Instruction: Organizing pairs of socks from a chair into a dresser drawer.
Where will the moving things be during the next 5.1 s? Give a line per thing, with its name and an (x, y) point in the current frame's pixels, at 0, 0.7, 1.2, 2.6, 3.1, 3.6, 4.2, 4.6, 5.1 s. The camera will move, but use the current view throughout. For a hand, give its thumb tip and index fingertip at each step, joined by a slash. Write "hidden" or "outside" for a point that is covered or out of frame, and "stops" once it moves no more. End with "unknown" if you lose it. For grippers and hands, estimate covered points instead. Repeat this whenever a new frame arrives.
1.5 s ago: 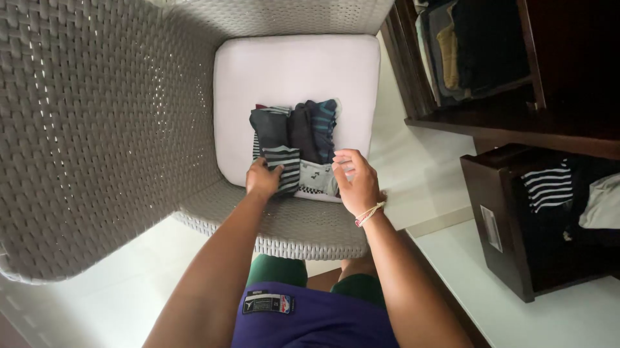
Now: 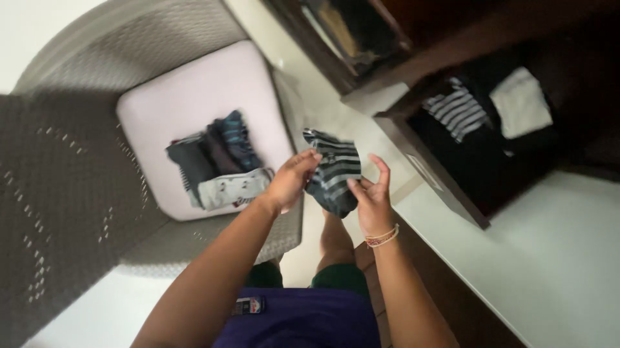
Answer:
gray and black striped socks: (334, 174) (434, 198) (481, 198) (510, 185) (495, 169) (490, 177) (491, 174) (495, 173) (491, 163)
left hand: (317, 157)/(319, 157) (412, 191)/(420, 177) (450, 191)/(464, 177) (467, 151)/(456, 137) (481, 151)/(468, 140) (479, 164)/(496, 150) (481, 194)/(494, 177) (476, 193)/(491, 181) (408, 198)/(418, 193)
right hand: (349, 182)/(365, 158) (420, 222)/(452, 191) (471, 219)/(479, 210) (555, 220)/(552, 228) (490, 172)/(490, 170) (514, 204)/(520, 194) (478, 192)/(503, 185) (478, 192)/(507, 180) (427, 184)/(456, 169)

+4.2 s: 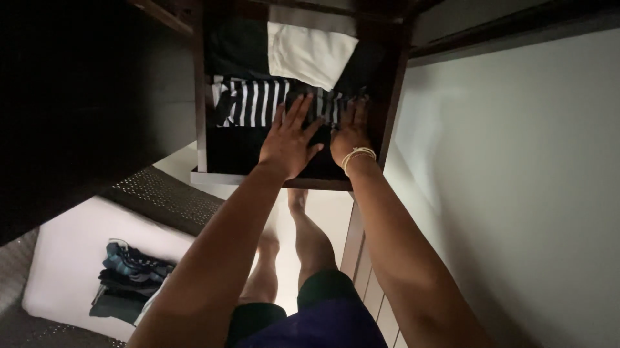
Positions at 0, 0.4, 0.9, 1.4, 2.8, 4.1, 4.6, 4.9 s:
gray and black striped socks: (327, 106) (325, 105) (305, 129) stops
light gray patterned socks: (145, 311) (145, 311) (145, 311) (145, 311) (119, 335) (191, 268) (196, 259) (205, 246)
left hand: (322, 146)/(322, 116) (313, 153)/(317, 127) (217, 254)/(218, 246) (115, 336)/(106, 330) (113, 333)/(133, 308) (157, 300)/(163, 284) (170, 278)/(186, 266) (122, 263)/(146, 262)
right hand: (336, 130)/(353, 101) (332, 133)/(345, 98) (230, 220)/(229, 192) (139, 305)/(111, 288) outside/(99, 337) (214, 270)/(208, 266) (227, 259)/(217, 251) (286, 233)/(277, 222)

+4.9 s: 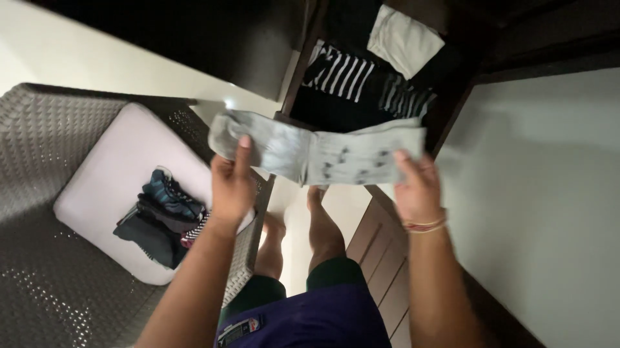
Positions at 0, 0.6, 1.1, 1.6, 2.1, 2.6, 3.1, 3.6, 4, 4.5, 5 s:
light gray patterned socks: (318, 153) (387, 145) (365, 185) (386, 167) (382, 164) (383, 166) (382, 156) (398, 154) (392, 110) (382, 101) (349, 76)
left hand: (248, 142)/(261, 152) (289, 163)/(292, 164) (326, 187)/(343, 162) (342, 195)/(339, 166) (345, 193)/(340, 161) (353, 213)/(354, 192) (347, 202)/(338, 185) (318, 175)/(307, 181) (327, 91)/(318, 79) (319, 70)/(317, 41) (319, 79)/(317, 54)
right hand: (394, 159)/(384, 151) (437, 155)/(431, 138) (381, 206)/(378, 186) (410, 180)/(411, 171) (402, 180)/(409, 174) (401, 174)/(408, 166) (411, 149)/(419, 148) (482, 128)/(499, 122) (471, 124)/(488, 122) (450, 110)/(464, 111) (324, 91)/(331, 76)

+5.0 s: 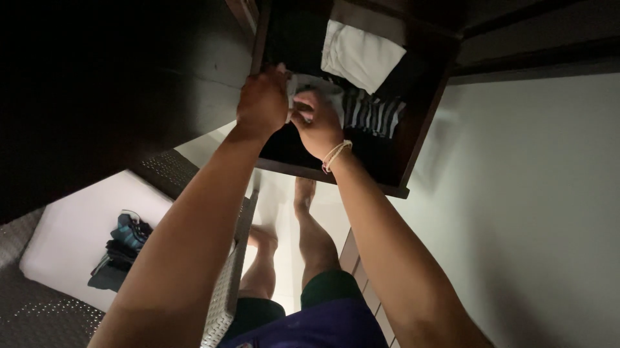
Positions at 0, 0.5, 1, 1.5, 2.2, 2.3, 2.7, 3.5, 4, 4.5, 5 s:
light gray patterned socks: (316, 94) (313, 103) (309, 93) (308, 96) (327, 81) stops
plain dark gray socks: (107, 277) (107, 277) (107, 277) (107, 277) (107, 277) (107, 277) (107, 277) (142, 269) (109, 305) (152, 280) (289, 210)
left hand: (287, 99)/(282, 76) (279, 103)/(279, 66) (297, 121)/(305, 96) (297, 124)/(309, 100) (262, 222)/(265, 212) (236, 239)/(236, 227) (143, 278)/(132, 274) (114, 259)/(99, 239) (102, 309)/(99, 293) (98, 303)/(138, 265) (271, 215)/(288, 194)
right hand: (292, 112)/(296, 96) (331, 114)/(346, 113) (331, 118)/(324, 99) (316, 128)/(325, 86) (279, 195)/(296, 167) (251, 213)/(262, 183) (171, 258)/(153, 234) (132, 277)/(116, 252) (123, 297)/(108, 274) (169, 276)/(157, 256) (291, 250)/(297, 190)

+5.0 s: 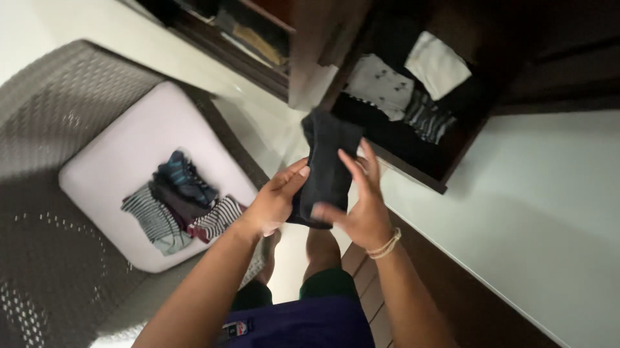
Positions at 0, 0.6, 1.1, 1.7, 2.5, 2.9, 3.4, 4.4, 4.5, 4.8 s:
plain dark gray socks: (327, 169) (356, 178) (356, 171) (363, 163) (357, 161) (359, 162) (374, 170) outside (324, 325) (322, 310)
left hand: (307, 172)/(324, 162) (335, 169)/(341, 164) (351, 187)/(362, 160) (324, 182)/(332, 158) (344, 167)/(356, 157) (338, 172)/(349, 161) (350, 186)/(361, 191) outside outside/(306, 343) outside
right hand: (316, 208)/(342, 151) (373, 197)/(369, 167) (354, 206)/(364, 161) (421, 178)/(413, 162) (364, 183)/(365, 160) (374, 175)/(373, 168) (380, 191)/(391, 182) (361, 301)/(354, 238) (357, 302)/(344, 243) (346, 280)/(354, 255)

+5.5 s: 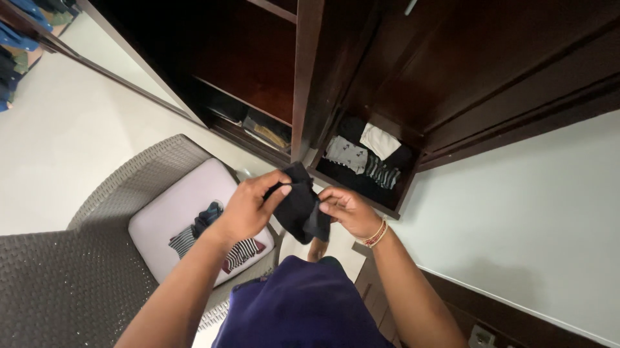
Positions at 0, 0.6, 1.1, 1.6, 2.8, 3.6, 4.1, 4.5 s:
plain dark gray socks: (300, 204) (280, 187) (280, 179) (286, 197) (300, 194) (306, 188) (302, 177) (291, 175)
left hand: (288, 190)/(288, 184) (270, 177)/(270, 173) (272, 175)/(270, 170) (268, 173)/(265, 168) (300, 202)/(292, 168) (295, 179)/(295, 166) (289, 169)/(291, 160) (280, 155)/(279, 147)
right hand: (321, 206)/(316, 203) (333, 211)/(332, 208) (279, 220)/(286, 186) (288, 219)/(290, 204) (311, 181)/(307, 175) (308, 202)/(318, 167) (307, 203)/(315, 172) (297, 206)/(295, 194)

